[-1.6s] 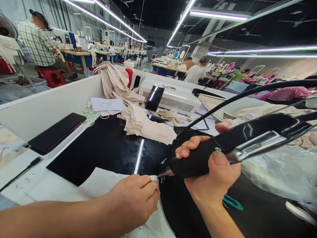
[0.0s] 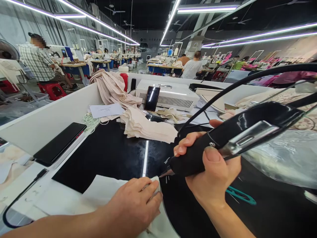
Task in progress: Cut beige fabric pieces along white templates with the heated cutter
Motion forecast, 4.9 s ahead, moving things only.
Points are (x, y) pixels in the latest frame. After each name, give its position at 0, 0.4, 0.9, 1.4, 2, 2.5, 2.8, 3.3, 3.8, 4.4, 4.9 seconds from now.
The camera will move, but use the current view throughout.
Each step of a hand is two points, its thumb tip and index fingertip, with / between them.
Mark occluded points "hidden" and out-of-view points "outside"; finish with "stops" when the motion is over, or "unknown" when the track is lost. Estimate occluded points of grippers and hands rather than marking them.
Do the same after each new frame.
black corded heated cutter: (230, 139) (224, 139) (223, 139) (220, 139) (215, 139) (265, 150) (291, 173) (266, 174) (259, 172) (277, 181) (271, 175)
pale beige fabric piece: (121, 200) (121, 200) (121, 200) (122, 200) (122, 200) (120, 183) (117, 181) (114, 180) (113, 179) (114, 177) (114, 176)
left hand: (160, 201)/(158, 192) (160, 204)/(157, 193) (159, 204)/(158, 193) (160, 205)/(157, 195) (163, 202)/(158, 193) (145, 174)/(144, 172) (160, 199)/(160, 200) (167, 216)/(163, 200) (163, 209)/(162, 196) (159, 207)/(161, 195) (157, 206)/(161, 193)
right hand: (202, 140)/(203, 126) (196, 140)/(201, 130) (189, 139)/(202, 126) (188, 140)/(201, 126) (182, 143)/(194, 126) (216, 152)/(218, 140) (234, 171)/(237, 149) (216, 170)/(221, 154) (206, 167)/(222, 163) (219, 174)/(221, 167) (214, 169)/(226, 155)

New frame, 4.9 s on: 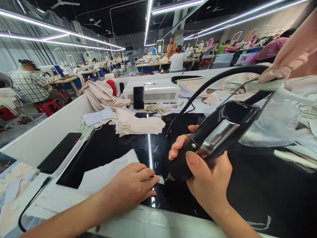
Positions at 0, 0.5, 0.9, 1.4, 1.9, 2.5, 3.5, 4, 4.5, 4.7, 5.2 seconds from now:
black corded heated cutter: (213, 138) (214, 138) (214, 136) (216, 137) (215, 141) (222, 146) (225, 144) (225, 145) (226, 144) (226, 143) (206, 134)
pale beige fabric piece: (114, 174) (114, 175) (114, 176) (115, 174) (116, 172) (122, 175) (122, 176) (123, 175) stops
left hand: (156, 193)/(158, 181) (158, 194)/(157, 182) (160, 195)/(160, 184) (158, 193)/(158, 184) (154, 185)/(156, 183) (153, 182)/(154, 183) (154, 183)/(160, 185) (148, 181)/(157, 185) (148, 180)/(153, 186) stops
right hand: (177, 143)/(189, 131) (182, 143)/(189, 131) (183, 142)/(190, 130) (185, 141)/(191, 129) (180, 146)/(188, 134) (191, 150)/(195, 134) (197, 151)/(198, 133) (193, 151)/(198, 134) (192, 150)/(197, 134) (194, 149)/(196, 134) (178, 139)/(185, 128)

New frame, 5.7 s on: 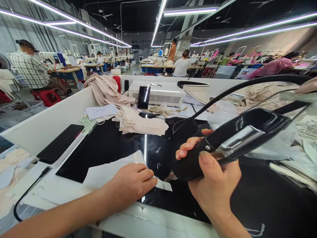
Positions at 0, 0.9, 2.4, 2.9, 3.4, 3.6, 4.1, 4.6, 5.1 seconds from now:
black corded heated cutter: (229, 143) (225, 153) (210, 153) (223, 152) (221, 150) (233, 151) (219, 150) (233, 152) (230, 142)
pale beige fabric piece: (119, 171) (116, 172) (116, 170) (117, 169) (118, 169) (119, 170) (119, 169) (119, 169) (130, 172)
left hand: (148, 181)/(150, 185) (149, 181)/(153, 181) (146, 182)/(153, 183) (147, 182)/(153, 182) (149, 183)/(151, 184) (149, 182)/(152, 183) (149, 184)/(152, 183) (147, 183)/(153, 184) (131, 169)/(138, 174)
right hand: (195, 144)/(200, 134) (190, 155)/(196, 143) (174, 153)/(186, 151) (185, 150)/(195, 147) (185, 149)/(196, 140) (192, 148)/(203, 138) (183, 149)/(196, 141) (196, 150)/(205, 139) (199, 140)/(207, 133)

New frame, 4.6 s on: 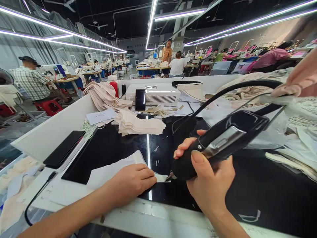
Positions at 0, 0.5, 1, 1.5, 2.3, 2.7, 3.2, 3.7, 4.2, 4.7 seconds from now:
black corded heated cutter: (219, 143) (217, 134) (213, 138) (214, 137) (210, 134) (212, 131) (208, 135) (202, 143) (198, 143) (199, 142)
pale beige fabric piece: (122, 171) (132, 173) (137, 194) (139, 192) (142, 192) (143, 193) (141, 193) (136, 195) stops
left hand: (150, 182)/(155, 183) (133, 170)/(141, 174) (151, 181)/(155, 174) (158, 189)/(163, 174) (157, 185)/(161, 176) (156, 184)/(162, 178) (157, 188)/(160, 177) (152, 187)/(159, 177) (150, 186)/(158, 174) (145, 177)/(146, 178)
right hand: (187, 144)/(196, 134) (189, 135)/(198, 128) (185, 139)/(194, 132) (186, 138)/(195, 133) (180, 136)/(192, 127) (181, 135)/(194, 126) (179, 138)/(189, 129) (173, 147)/(186, 135) (171, 145)/(179, 141) (170, 144)/(180, 141)

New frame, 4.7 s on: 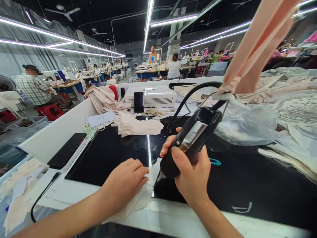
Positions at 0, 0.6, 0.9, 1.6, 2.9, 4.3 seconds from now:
black corded heated cutter: (191, 139) (193, 135) (203, 140) (199, 145) (177, 120) (177, 127)
pale beige fabric piece: (135, 194) (138, 181) (137, 186) (139, 190) (137, 190) (134, 190)
left hand: (145, 176)/(146, 177) (135, 170)/(148, 170) (142, 165)/(151, 165) (144, 169)/(150, 170) (144, 172)/(150, 171) (144, 179)/(151, 178)
right hand: (165, 142)/(175, 139) (169, 138)/(178, 130) (176, 143)/(185, 135) (185, 140)/(191, 132) (156, 125)/(168, 120) (155, 131)/(166, 126)

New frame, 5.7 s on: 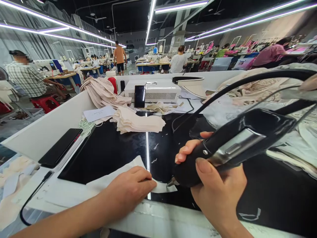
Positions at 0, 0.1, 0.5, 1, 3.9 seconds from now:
black corded heated cutter: (232, 147) (227, 145) (218, 146) (223, 144) hidden
pale beige fabric piece: (128, 182) (127, 181) (127, 181) (127, 181) (142, 124)
left hand: (148, 184)/(152, 190) (148, 185)/(153, 190) (147, 183)/(154, 189) (146, 187)/(155, 189) (133, 115)/(130, 112)
right hand: (192, 149)/(201, 136) (190, 148)/(198, 135) (183, 153)/(188, 141) (188, 149)/(193, 134) unknown

